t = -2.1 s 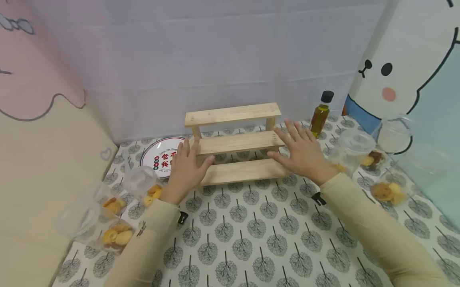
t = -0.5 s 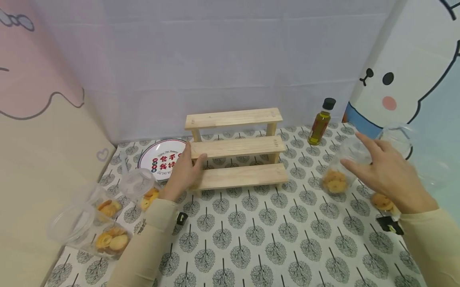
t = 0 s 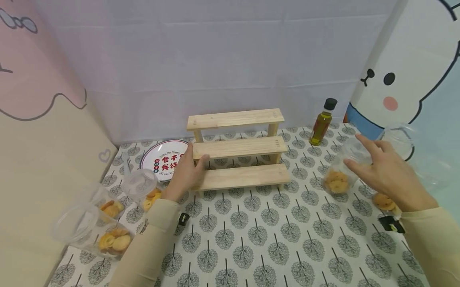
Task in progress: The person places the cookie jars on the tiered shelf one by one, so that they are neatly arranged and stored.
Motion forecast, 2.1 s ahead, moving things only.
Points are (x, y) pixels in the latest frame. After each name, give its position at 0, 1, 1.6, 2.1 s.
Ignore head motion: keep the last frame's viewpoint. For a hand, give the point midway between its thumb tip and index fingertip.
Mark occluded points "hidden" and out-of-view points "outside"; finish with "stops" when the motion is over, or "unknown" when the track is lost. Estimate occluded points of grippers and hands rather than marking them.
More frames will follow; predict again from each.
clear jar of golden cookies: (347, 165) (346, 165) (345, 163) (343, 144)
right hand: (350, 146) (349, 147) (347, 143) (345, 123)

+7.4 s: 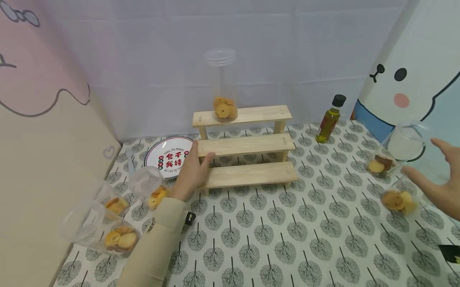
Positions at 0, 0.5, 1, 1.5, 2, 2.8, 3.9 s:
clear jar of tan and yellow cookies: (418, 185) (418, 185) (418, 185) (418, 185) (418, 185) (419, 185) (404, 158)

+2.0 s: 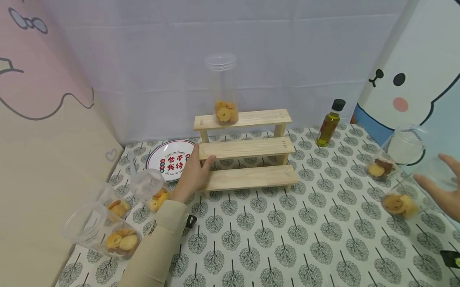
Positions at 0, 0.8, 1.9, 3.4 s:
clear jar of tan and yellow cookies: (420, 189) (419, 188) (403, 161) hidden
right hand: (440, 159) (438, 159) (415, 128) unknown

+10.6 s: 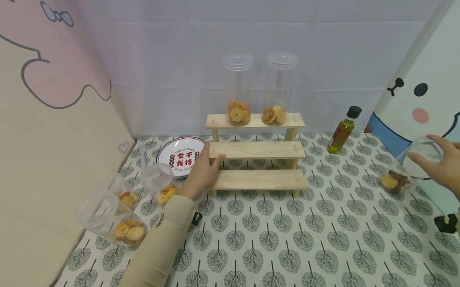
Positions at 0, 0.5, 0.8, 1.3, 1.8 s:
clear jar with dark brown cookies: (410, 165) (411, 165) (410, 165) (403, 156) hidden
right hand: (427, 143) (426, 145) (425, 143) (415, 132) unknown

